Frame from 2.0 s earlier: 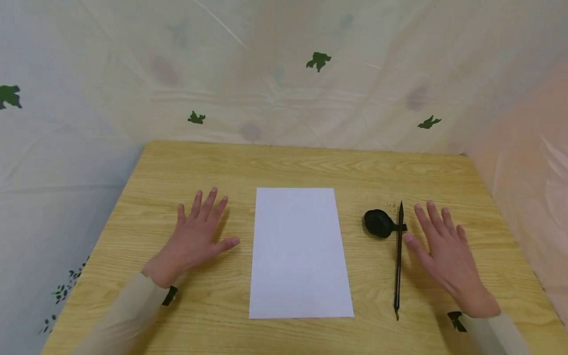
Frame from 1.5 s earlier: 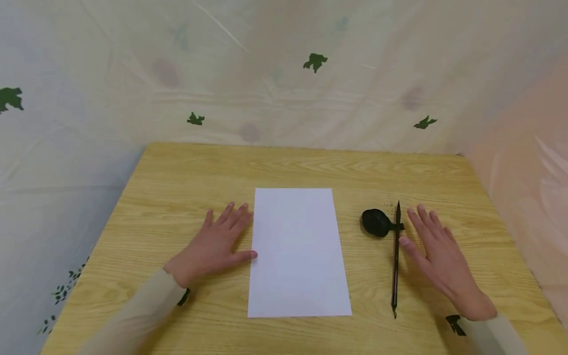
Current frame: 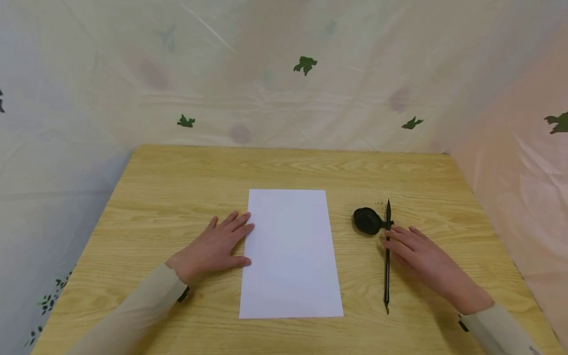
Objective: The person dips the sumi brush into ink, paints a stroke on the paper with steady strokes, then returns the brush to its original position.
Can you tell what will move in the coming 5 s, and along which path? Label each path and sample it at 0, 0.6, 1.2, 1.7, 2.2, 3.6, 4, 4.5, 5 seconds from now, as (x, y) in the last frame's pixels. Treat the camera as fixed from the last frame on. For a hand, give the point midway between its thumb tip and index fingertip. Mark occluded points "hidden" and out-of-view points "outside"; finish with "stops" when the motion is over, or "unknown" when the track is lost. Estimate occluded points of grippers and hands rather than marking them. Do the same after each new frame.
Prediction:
dark sumi brush: (388, 256) (387, 256) (387, 255) (387, 250) (397, 241) (422, 191) (418, 190) (414, 191) (412, 193)
right hand: (389, 249) (390, 252) (390, 253) (393, 250) (394, 231) (412, 193) (406, 192) stops

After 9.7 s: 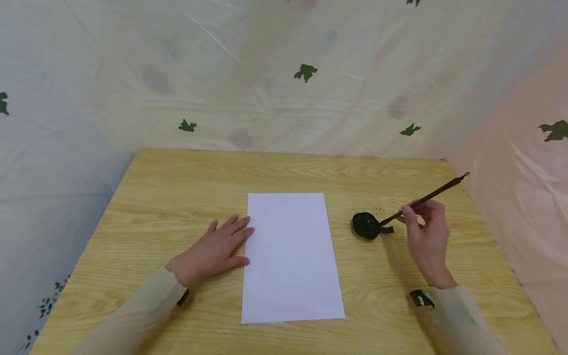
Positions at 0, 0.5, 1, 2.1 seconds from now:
dark sumi brush: (420, 202) (418, 202) (425, 202) (398, 201)
right hand: (411, 204) (409, 204) (410, 202) (381, 202)

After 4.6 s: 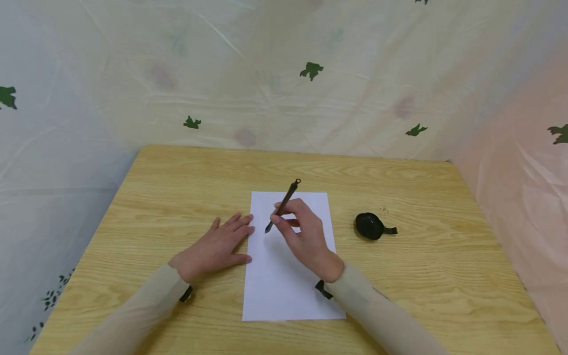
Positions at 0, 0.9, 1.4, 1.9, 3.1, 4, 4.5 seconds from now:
dark sumi brush: (282, 206) (268, 207) (266, 209) (266, 210) (268, 211) (272, 211) (275, 211)
right hand: (275, 214) (264, 215) (262, 217) (262, 218) (265, 219) (269, 219) (271, 219)

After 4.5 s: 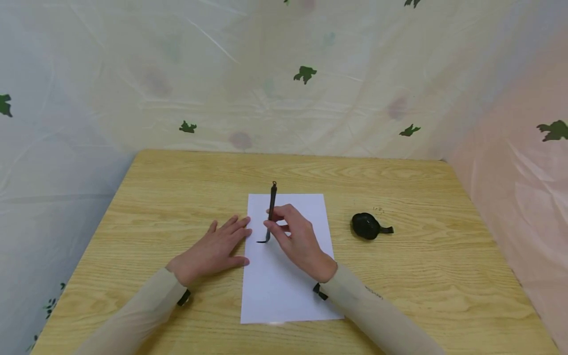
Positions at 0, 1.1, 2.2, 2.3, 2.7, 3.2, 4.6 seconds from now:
dark sumi brush: (271, 212) (275, 212) (281, 212) (281, 212) (282, 213) (287, 211) (292, 210)
right hand: (267, 220) (271, 220) (277, 220) (277, 220) (279, 221) (282, 221) (288, 218)

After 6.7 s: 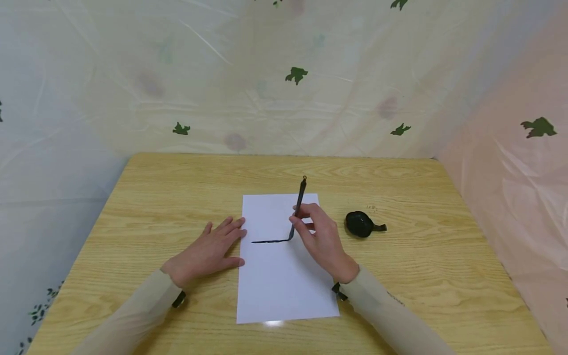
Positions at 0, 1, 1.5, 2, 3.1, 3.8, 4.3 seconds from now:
dark sumi brush: (297, 208) (304, 208) (306, 208) (310, 208) (317, 208) (320, 208) (323, 208)
right hand: (292, 216) (299, 216) (301, 216) (305, 216) (311, 216) (315, 216) (317, 216)

